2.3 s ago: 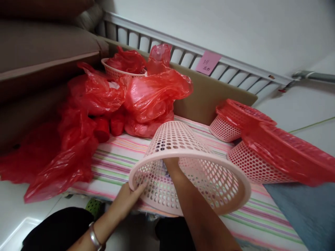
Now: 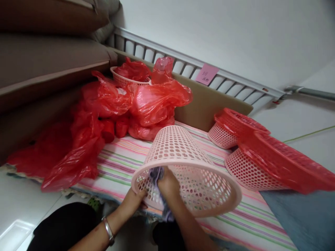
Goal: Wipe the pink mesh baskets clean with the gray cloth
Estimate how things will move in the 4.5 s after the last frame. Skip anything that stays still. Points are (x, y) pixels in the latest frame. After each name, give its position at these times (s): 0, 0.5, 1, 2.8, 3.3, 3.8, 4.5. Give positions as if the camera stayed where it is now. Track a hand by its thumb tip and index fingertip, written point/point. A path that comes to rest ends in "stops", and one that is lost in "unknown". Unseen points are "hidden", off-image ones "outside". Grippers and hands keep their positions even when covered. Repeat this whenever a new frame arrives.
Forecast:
pink mesh basket: (182, 172) (179, 169) (178, 169) (189, 220) (178, 211) (177, 204) (185, 213)
gray cloth with purple trim: (158, 184) (166, 175) hidden outside (176, 226) (170, 238) outside
left hand: (149, 188)/(148, 180) (149, 187)/(147, 179) (146, 180)/(149, 182) outside/(148, 217) (143, 236)/(136, 208) (142, 231)/(135, 207) (151, 241)/(142, 215)
right hand: (161, 175)/(160, 166) (162, 156)/(161, 151) unknown

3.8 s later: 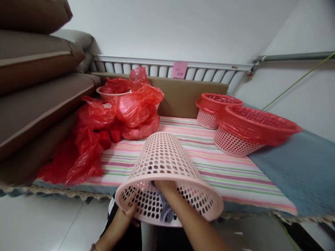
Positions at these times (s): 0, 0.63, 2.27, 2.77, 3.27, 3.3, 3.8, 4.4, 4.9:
gray cloth with purple trim: (164, 204) (157, 223) hidden (148, 235) (159, 196) (160, 194) (157, 190) (152, 171) (144, 205)
right hand: (156, 180)/(155, 171) (171, 223)/(160, 212) unknown

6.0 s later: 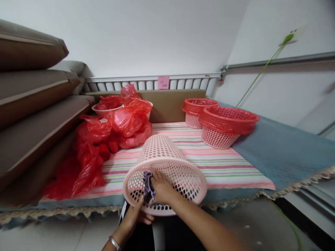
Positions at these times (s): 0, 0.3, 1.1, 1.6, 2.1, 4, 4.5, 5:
pink mesh basket: (164, 174) (163, 175) (166, 173) (160, 175) (160, 174) (158, 174) stops
gray cloth with purple trim: (149, 188) (150, 187) (152, 195) (152, 189) hidden (146, 207) (147, 179) (150, 201)
left hand: (144, 194)/(150, 198) (143, 193)/(147, 197) (151, 197)/(152, 194) (142, 196)/(140, 190) (145, 197)/(143, 192) (141, 199)/(141, 191) (145, 200)/(141, 196) (145, 199)/(142, 195)
right hand: (151, 204)/(149, 178) (152, 191)/(146, 175) (156, 193)/(151, 188) (156, 189)/(151, 184) (151, 157)/(151, 152) (150, 211)/(148, 205) (148, 178)/(145, 172) unknown

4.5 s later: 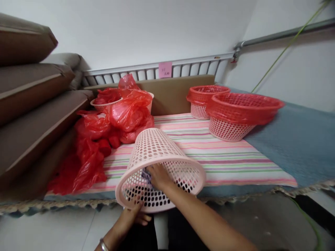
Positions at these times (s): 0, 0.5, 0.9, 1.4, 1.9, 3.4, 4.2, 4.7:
gray cloth with purple trim: (147, 176) (150, 199) (153, 221) (144, 178) (148, 176) (149, 178) (148, 180) (149, 176)

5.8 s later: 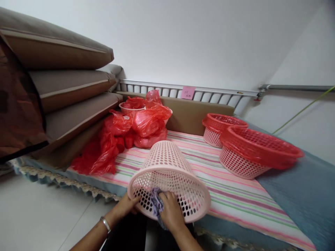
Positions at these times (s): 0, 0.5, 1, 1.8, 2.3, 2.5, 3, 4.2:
gray cloth with purple trim: (158, 204) (154, 185) (152, 186) (149, 187) (157, 180) (152, 184) (147, 217) (157, 179)
left hand: (144, 195)/(142, 188) (142, 198)/(141, 192) (142, 198)/(142, 193) (144, 196)/(141, 192) (144, 197)/(143, 194) (144, 197)/(143, 194) (143, 197)/(144, 197) (147, 195)/(145, 197)
right hand: (166, 208)/(159, 198) (152, 177)/(150, 172) unknown

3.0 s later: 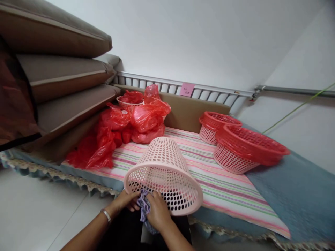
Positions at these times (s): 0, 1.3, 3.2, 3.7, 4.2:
gray cloth with purple trim: (145, 208) (154, 173) hidden hidden (148, 179)
left hand: (142, 190)/(142, 190) (145, 188)/(142, 190) (137, 186)/(135, 187) (139, 188)/(136, 188) (141, 188)/(138, 190)
right hand: (151, 209)/(146, 199) (152, 162)/(153, 157) unknown

